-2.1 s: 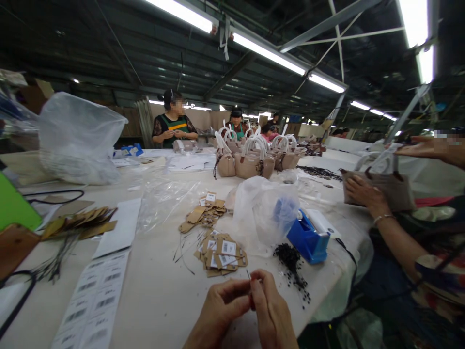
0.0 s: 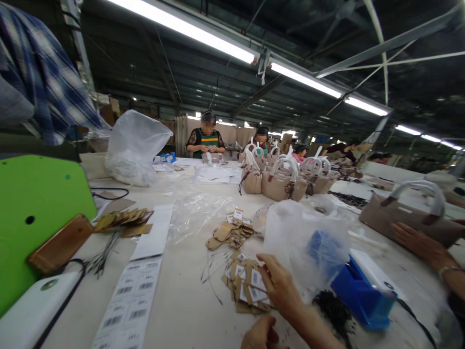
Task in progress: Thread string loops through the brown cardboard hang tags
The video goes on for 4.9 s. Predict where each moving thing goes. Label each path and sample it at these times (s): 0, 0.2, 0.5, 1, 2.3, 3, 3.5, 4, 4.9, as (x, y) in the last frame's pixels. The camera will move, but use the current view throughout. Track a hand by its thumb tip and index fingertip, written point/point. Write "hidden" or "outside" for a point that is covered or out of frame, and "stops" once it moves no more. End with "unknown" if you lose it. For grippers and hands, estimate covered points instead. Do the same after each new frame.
brown cardboard hang tag: (257, 279) (257, 279) (257, 279) (258, 279) outside outside outside outside outside
thin black string loop: hidden hidden hidden hidden hidden hidden hidden outside (291, 326)
right hand: (262, 268)/(252, 258) (266, 292)/(259, 275) (264, 287)/(256, 282) (274, 284)/(261, 275) outside/(293, 347) outside unknown

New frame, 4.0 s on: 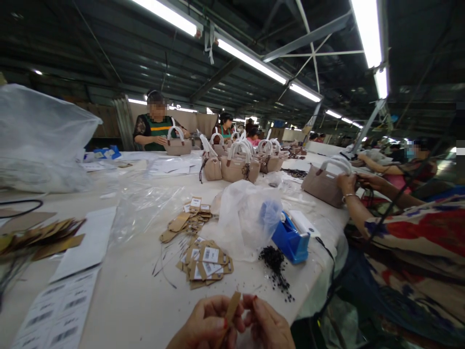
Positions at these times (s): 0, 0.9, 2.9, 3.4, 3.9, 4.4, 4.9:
brown cardboard hang tag: (231, 312) (216, 307) (207, 197) (204, 207) stops
brown cardboard hang tag: (211, 255) (211, 255) (211, 255) (211, 255) (212, 252) (211, 316) (226, 320)
thin black string loop: (247, 300) (234, 281) (209, 179) hidden hidden hidden hidden
left hand: (227, 325)/(239, 312) (217, 281)/(234, 292) unknown
right hand: (255, 297)/(241, 305) (237, 290)/(230, 291) (212, 173)/(209, 177) (206, 235)/(192, 225) (221, 256)/(215, 256) (231, 302)/(223, 303) (238, 341)/(237, 336)

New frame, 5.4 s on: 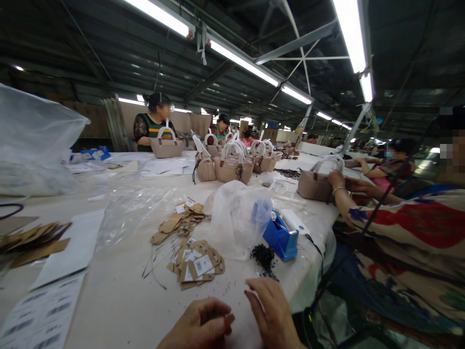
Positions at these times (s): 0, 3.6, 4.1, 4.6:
brown cardboard hang tag: (229, 320) hidden (205, 314) (205, 313)
thin black string loop: hidden (243, 281) (226, 290) (226, 290)
right hand: (250, 294)/(246, 286) (241, 292)/(238, 295) (226, 297)/(222, 296) (225, 293)/(222, 302)

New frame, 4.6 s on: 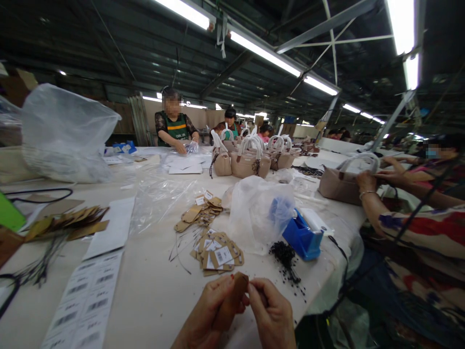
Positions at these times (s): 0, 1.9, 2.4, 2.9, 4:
brown cardboard hang tag: (230, 301) (190, 212) stops
brown cardboard hang tag: (223, 255) (223, 255) (223, 255) (221, 256) (267, 320)
right hand: (248, 285)/(244, 293) (199, 211)/(199, 218) (227, 241)/(221, 237) (233, 260)/(222, 248) (263, 310)/(260, 286)

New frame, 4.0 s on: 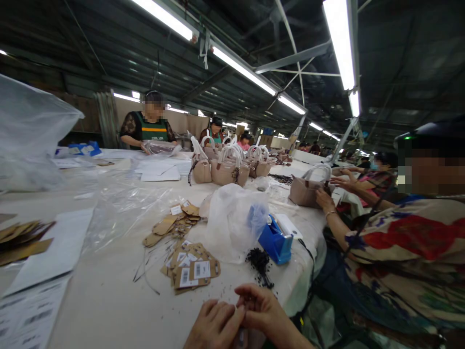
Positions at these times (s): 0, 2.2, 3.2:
brown cardboard hang tag: (240, 333) (216, 320) (204, 316)
thin black string loop: hidden (235, 288) (225, 291)
left hand: (239, 331)/(244, 311) (213, 299)/(230, 321) (206, 282)/(224, 307)
right hand: (238, 322)/(235, 297) (237, 297)/(231, 303) (226, 296)/(220, 302)

